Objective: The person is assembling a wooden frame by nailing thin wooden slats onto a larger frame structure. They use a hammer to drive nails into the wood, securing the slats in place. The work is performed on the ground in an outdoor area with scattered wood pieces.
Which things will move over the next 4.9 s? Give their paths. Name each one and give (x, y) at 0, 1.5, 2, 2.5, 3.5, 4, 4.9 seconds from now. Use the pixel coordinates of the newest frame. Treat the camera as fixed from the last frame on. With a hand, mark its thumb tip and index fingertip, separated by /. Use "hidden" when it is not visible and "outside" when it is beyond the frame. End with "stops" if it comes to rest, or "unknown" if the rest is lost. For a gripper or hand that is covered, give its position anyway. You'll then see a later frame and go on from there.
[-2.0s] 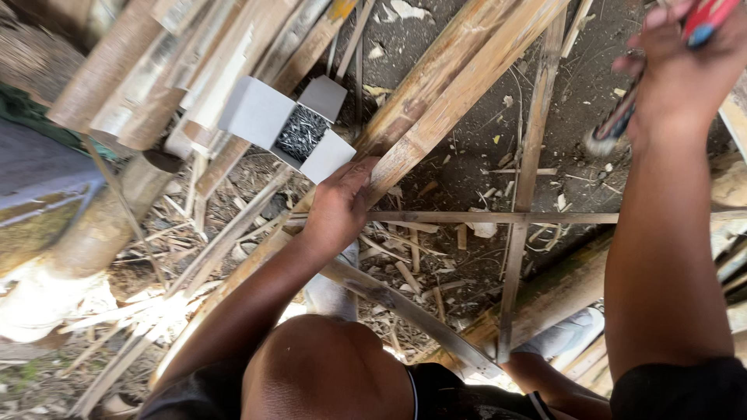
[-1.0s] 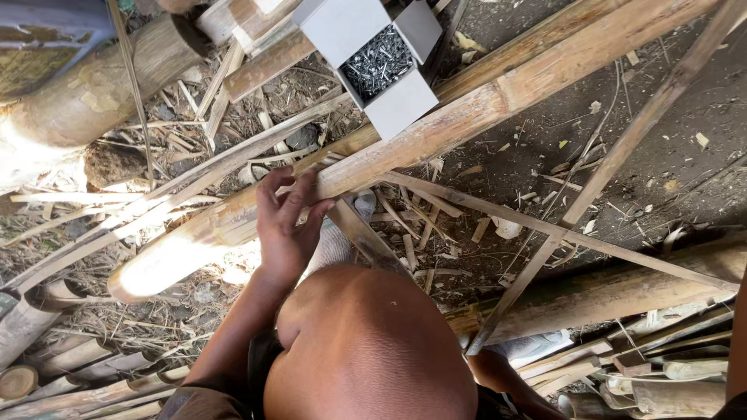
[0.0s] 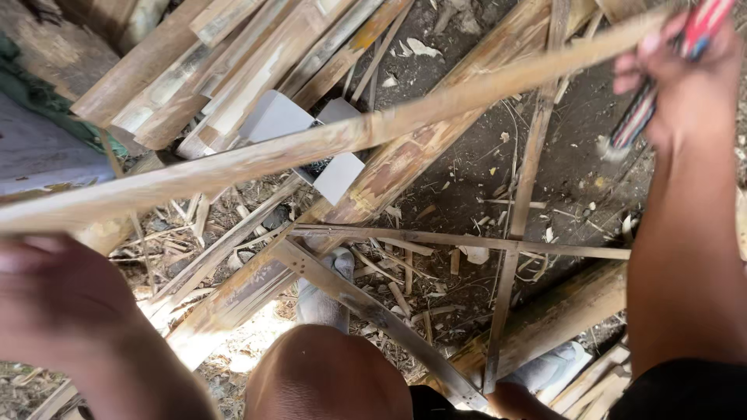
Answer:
red-handled claw hammer: hidden hidden hidden outside (553, 15) (551, 47) (572, 19)
pale bamboo slat: (350, 134) hidden (415, 111) (428, 97) (408, 80) (420, 64) (417, 60)
left hand: (54, 249)/(1, 244) (304, 152)/(309, 126) (300, 141)/(298, 142) outside outside outside outside

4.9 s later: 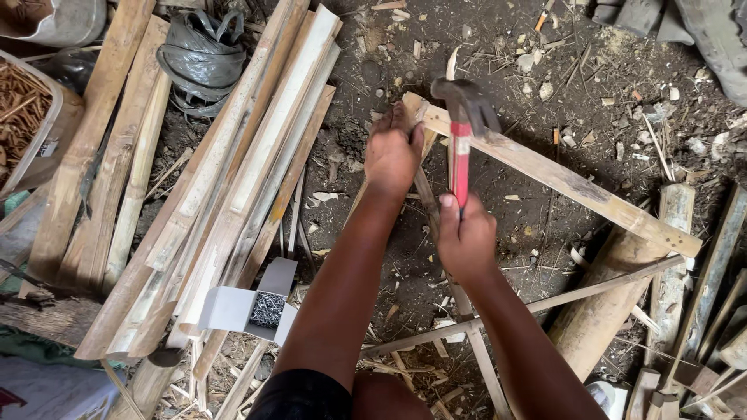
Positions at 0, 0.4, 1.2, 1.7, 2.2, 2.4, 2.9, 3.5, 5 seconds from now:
red-handled claw hammer: (461, 154) (445, 157) (475, 174) (468, 159) (446, 146) (501, 196) (455, 146) (446, 148) (337, 368)
pale bamboo slat: (360, 204) (356, 204) (360, 203) (356, 206) (358, 203) (357, 207) (357, 207) (367, 195) (267, 312)
left hand: (420, 124)/(397, 102) (420, 128)/(399, 106) (418, 127)/(397, 106) (420, 120)/(396, 99) (420, 123)/(396, 101) (421, 123)/(397, 101) (422, 124)/(399, 100) (422, 126)/(397, 102) (250, 386)/(237, 382)
right hand: (445, 193)/(446, 200) (446, 198)/(444, 210) (457, 213)/(452, 221) (444, 197)/(444, 208) (438, 193)/(438, 199) (442, 197)/(441, 196) (452, 192)/(450, 201) (438, 188)/(444, 200) (352, 393)/(362, 382)

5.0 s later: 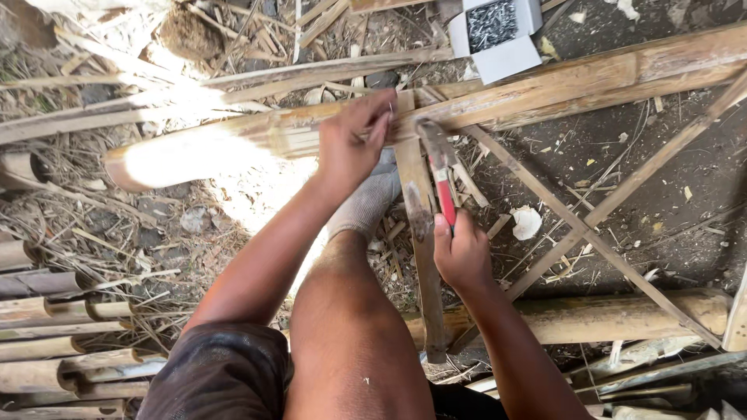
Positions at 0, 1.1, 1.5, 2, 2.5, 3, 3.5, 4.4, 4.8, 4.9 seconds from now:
red-handled claw hammer: (444, 189) (438, 199) (458, 204) (454, 202) (436, 184) (450, 165) (496, 225) (472, 163) (460, 184) (448, 193)
pale bamboo slat: (601, 76) (587, 61) (618, 41) (617, 43) (596, 56) (599, 58) (599, 51) (593, 60) (597, 59) (605, 56)
left hand: (391, 112)/(394, 93) (399, 133)/(400, 123) (403, 128)/(401, 80) (396, 120)/(394, 82) (392, 119)/(389, 88) (394, 119)/(391, 86) (395, 117)/(391, 86) (385, 117)/(392, 87) (385, 121)/(391, 88) (387, 125)/(392, 93)
right hand: (440, 220)/(449, 220) (436, 227)/(438, 226) (453, 231)/(454, 234) (447, 232)/(448, 236) (434, 211)/(438, 196) (448, 200)/(455, 180) (465, 214)/(472, 191) (468, 187)/(473, 180) (456, 195)/(467, 190) (453, 194)/(462, 191)

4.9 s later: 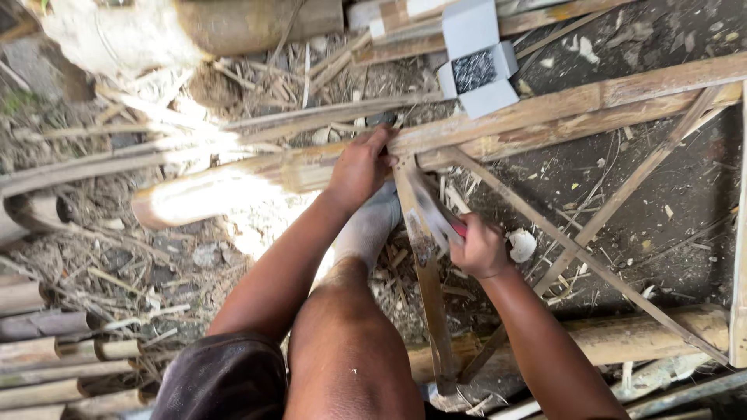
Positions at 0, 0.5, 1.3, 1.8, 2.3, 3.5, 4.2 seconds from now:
red-handled claw hammer: (446, 222) (457, 228) (469, 201) (514, 225) (514, 225) (514, 225) (512, 237)
pale bamboo slat: (570, 102) (609, 106) stops
orange-brown bamboo slat: hidden outside outside (614, 122) (562, 153) (574, 137) (695, 124)
left hand: (390, 162)/(393, 134) outside outside (432, 190)/(443, 154) (453, 95)/(470, 86) (481, 41)/(480, 45) (615, 112)/(618, 112)
right hand: (451, 223)/(459, 220) (458, 251)/(475, 244) (477, 217)/(473, 214) (603, 130)/(595, 124) (599, 145)/(594, 153) (629, 127)/(622, 126) (496, 258)/(504, 243)

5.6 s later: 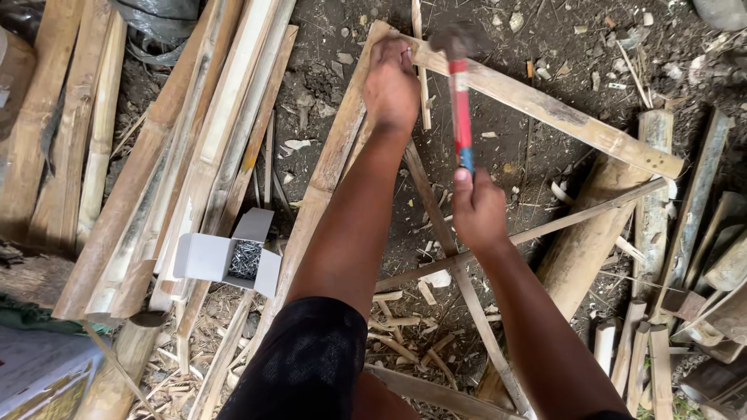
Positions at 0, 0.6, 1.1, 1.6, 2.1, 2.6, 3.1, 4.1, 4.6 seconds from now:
red-handled claw hammer: (461, 111) (451, 106) (488, 125) (485, 126) (451, 93) (508, 106) (444, 95) (399, 209) (357, 291)
orange-brown bamboo slat: (364, 152) (362, 155) (363, 168) (369, 171) (364, 170) (364, 169) (359, 171) (362, 139) (362, 139)
left hand: (405, 55)/(407, 48) (403, 58)/(405, 54) (405, 99)/(378, 80) (413, 94)/(386, 81) (410, 91)/(383, 76) (410, 89)/(383, 76) (408, 89)/(381, 74) (238, 244)/(232, 243) (226, 265)/(222, 266)
right hand: (461, 176)/(463, 188) (449, 160)/(454, 172) (484, 181)/(491, 198) (482, 180)/(488, 198) (459, 160)/(466, 172) (470, 161)/(469, 162) (458, 156)/(464, 171) (418, 254)/(414, 240) (387, 313)/(391, 311)

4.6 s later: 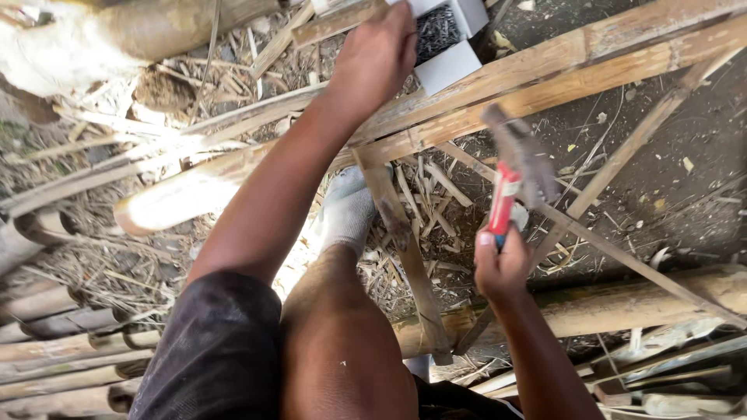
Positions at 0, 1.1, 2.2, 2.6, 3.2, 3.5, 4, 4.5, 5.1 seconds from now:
red-handled claw hammer: (505, 196) (423, 240) (449, 224) (457, 221) (453, 217) (456, 218) (453, 214) (435, 215) (451, 242)
orange-brown bamboo slat: (572, 85) (585, 73) (593, 56) (598, 54) (601, 61) (599, 63) (605, 60) (603, 63) (598, 66)
left hand: (403, 44)/(400, 40) (359, 159)/(358, 152) (371, 157)/(357, 134) (373, 160)/(356, 131) (376, 162)/(365, 131) (376, 168)/(364, 132) (379, 167)/(367, 134) (375, 164)/(363, 139) (378, 165)/(363, 146)
right hand: (483, 234)/(481, 236) (410, 273)/(414, 266) (446, 263)/(448, 266) (451, 261)/(453, 270) (448, 255)/(449, 267) (450, 255)/(452, 267) (448, 254)/(450, 266) (436, 259)/(436, 260) (431, 268)/(434, 260)

